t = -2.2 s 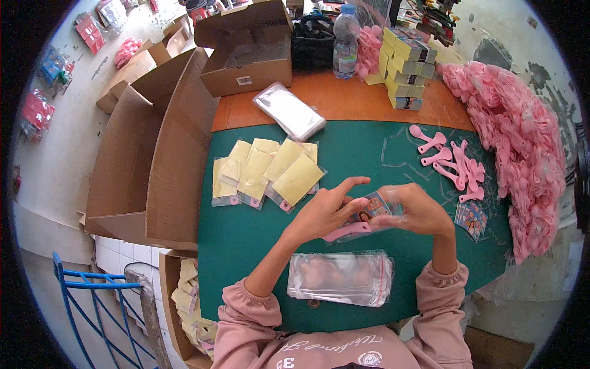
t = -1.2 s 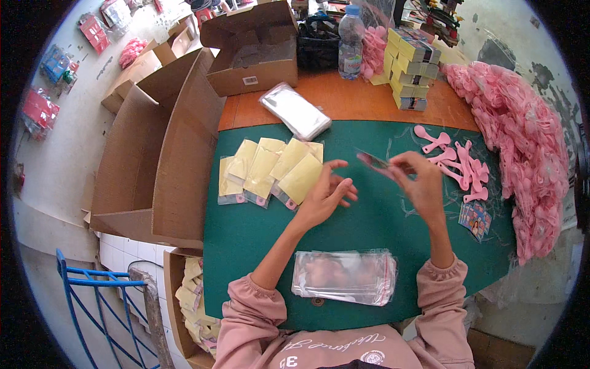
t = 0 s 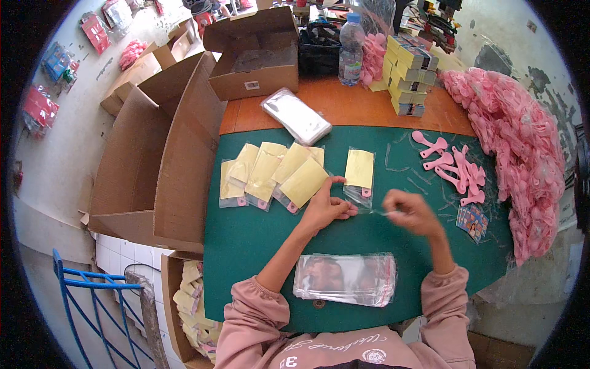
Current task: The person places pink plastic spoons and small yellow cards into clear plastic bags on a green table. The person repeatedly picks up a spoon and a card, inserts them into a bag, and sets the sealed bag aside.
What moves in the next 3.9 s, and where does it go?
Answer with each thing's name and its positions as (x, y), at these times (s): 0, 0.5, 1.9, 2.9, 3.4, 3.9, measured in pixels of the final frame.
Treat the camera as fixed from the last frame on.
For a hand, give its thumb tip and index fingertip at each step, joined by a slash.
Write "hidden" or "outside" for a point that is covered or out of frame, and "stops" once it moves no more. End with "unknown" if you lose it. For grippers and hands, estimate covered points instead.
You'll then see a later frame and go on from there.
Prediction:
clear plastic bag: (359, 177) (362, 179) (360, 183) (286, 172) stops
yellow-backed picture card: (360, 169) (362, 171) (360, 178) (287, 168) stops
clear plastic bag: hidden hidden hidden (349, 271) (368, 236) (358, 233)
pink plastic spoon: hidden hidden hidden (451, 162) (416, 206) (400, 206)
left hand: (350, 205)/(347, 185) (353, 199)/(359, 199) (349, 204)/(351, 185) (358, 260)/(358, 251) (369, 232)/(367, 219) (369, 223)/(366, 204)
right hand: (391, 215)/(395, 212) (378, 214)/(383, 192) (381, 201)/(378, 189) (468, 154)/(467, 148) (444, 193)/(443, 186) (432, 194)/(432, 188)

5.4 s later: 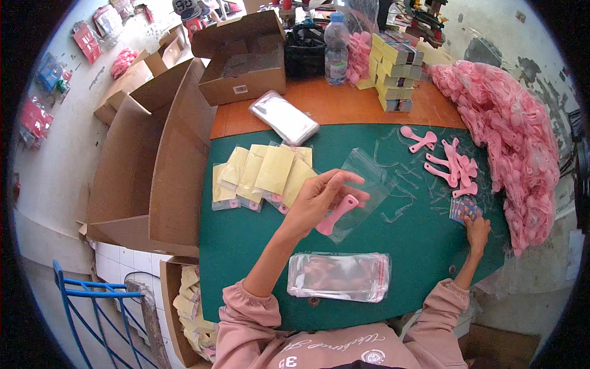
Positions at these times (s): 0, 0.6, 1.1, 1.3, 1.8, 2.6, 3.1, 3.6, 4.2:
clear plastic bag: (352, 195) (352, 206) (353, 214) (351, 216) (363, 222) (348, 182) stops
pink plastic spoon: (337, 214) (335, 221) (334, 225) (335, 225) (353, 232) hidden hidden hidden (355, 194)
yellow-backed picture card: (464, 211) (454, 190) (403, 190) (389, 205) (369, 214) (349, 172) stops
left hand: (340, 173)/(358, 181) (347, 188)/(360, 195) (353, 193)/(364, 201) (355, 194)/(361, 203) (351, 216)/(357, 189) (336, 200)/(333, 182) (335, 207)/(334, 190) (335, 206)/(334, 187) (340, 209)/(331, 180)
right hand: (469, 217)/(478, 214) (468, 189)/(472, 179) (427, 186)/(428, 178) (410, 193)/(412, 188) (377, 213)/(389, 205) (354, 216)/(353, 199) (341, 225)/(344, 214) (345, 221)/(346, 215) (357, 229)/(361, 222)

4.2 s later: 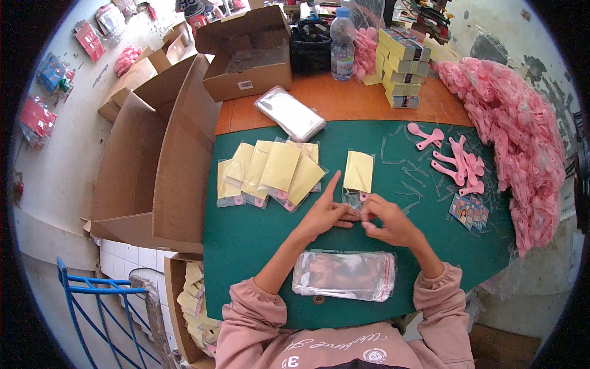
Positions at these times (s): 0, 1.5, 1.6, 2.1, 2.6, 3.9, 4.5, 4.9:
clear plastic bag: (358, 182) (392, 232) (390, 235) (370, 181) (363, 190) (351, 195) (300, 169) (300, 169)
pink plastic spoon: (362, 191) (380, 238) (378, 239) (362, 195) (362, 198) (353, 212) hidden hidden
yellow-backed picture card: (359, 172) (387, 239) (384, 247) (365, 193) (363, 190) (352, 192) (301, 165) (301, 165)
left hand: (347, 206)/(338, 176) (386, 210)/(397, 190) (388, 212)/(400, 203) (355, 172)/(364, 170) (347, 199)/(348, 192) (338, 218)/(340, 203) (351, 254)/(350, 241) (355, 254)/(354, 246)
right hand: (364, 226)/(369, 220) (449, 210)/(443, 205) (452, 210)/(444, 204) (468, 147)/(469, 144) (379, 199)/(380, 195) (368, 215)/(365, 201) (459, 172)/(466, 170) (489, 162)/(491, 162)

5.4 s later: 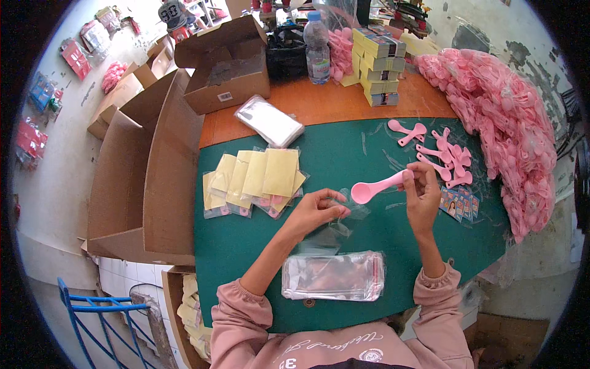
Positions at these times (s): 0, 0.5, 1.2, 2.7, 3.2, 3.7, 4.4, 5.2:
clear plastic bag: (332, 226) (342, 224) (338, 205) (349, 220) (349, 221) (364, 202) (346, 190) (345, 178)
pink plastic spoon: (381, 185) (357, 209) (324, 220) (337, 226) (347, 221) (357, 210) (354, 193) (350, 191)
yellow-backed picture card: hidden hidden (451, 202) (374, 205) (361, 211) (358, 198) (347, 174) (345, 168)
left hand: (343, 210)/(344, 202) (351, 203)/(355, 192) (338, 183)/(349, 191) (354, 202)/(358, 204) (356, 204)/(354, 176) (343, 211)/(348, 195) (338, 201)/(324, 175) (327, 199)/(330, 189)
right hand: (405, 173)/(407, 168) (377, 188)/(383, 180) (450, 203)/(454, 188) (374, 194)/(370, 188) (365, 205)/(362, 202) (376, 196)/(377, 191) (356, 194)/(348, 177) (339, 215)/(342, 209)

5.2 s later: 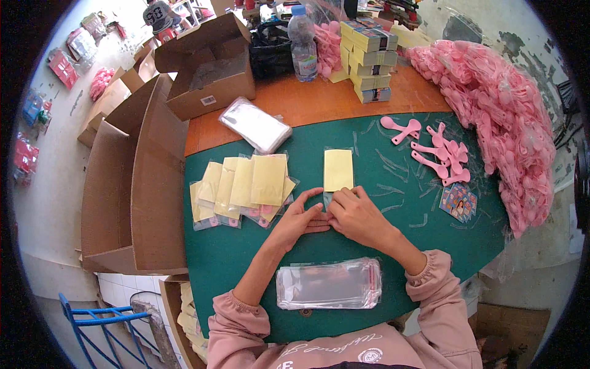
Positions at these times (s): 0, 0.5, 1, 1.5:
yellow-backed picture card: (338, 171) (337, 174) (339, 174) (344, 182)
left hand: (320, 204)/(323, 193) (328, 207)/(325, 192) (326, 205)/(334, 203) (333, 211)/(331, 207)
right hand: (333, 221)/(336, 214) (347, 221)/(348, 219) (359, 213)/(358, 199) (359, 210)/(360, 209)

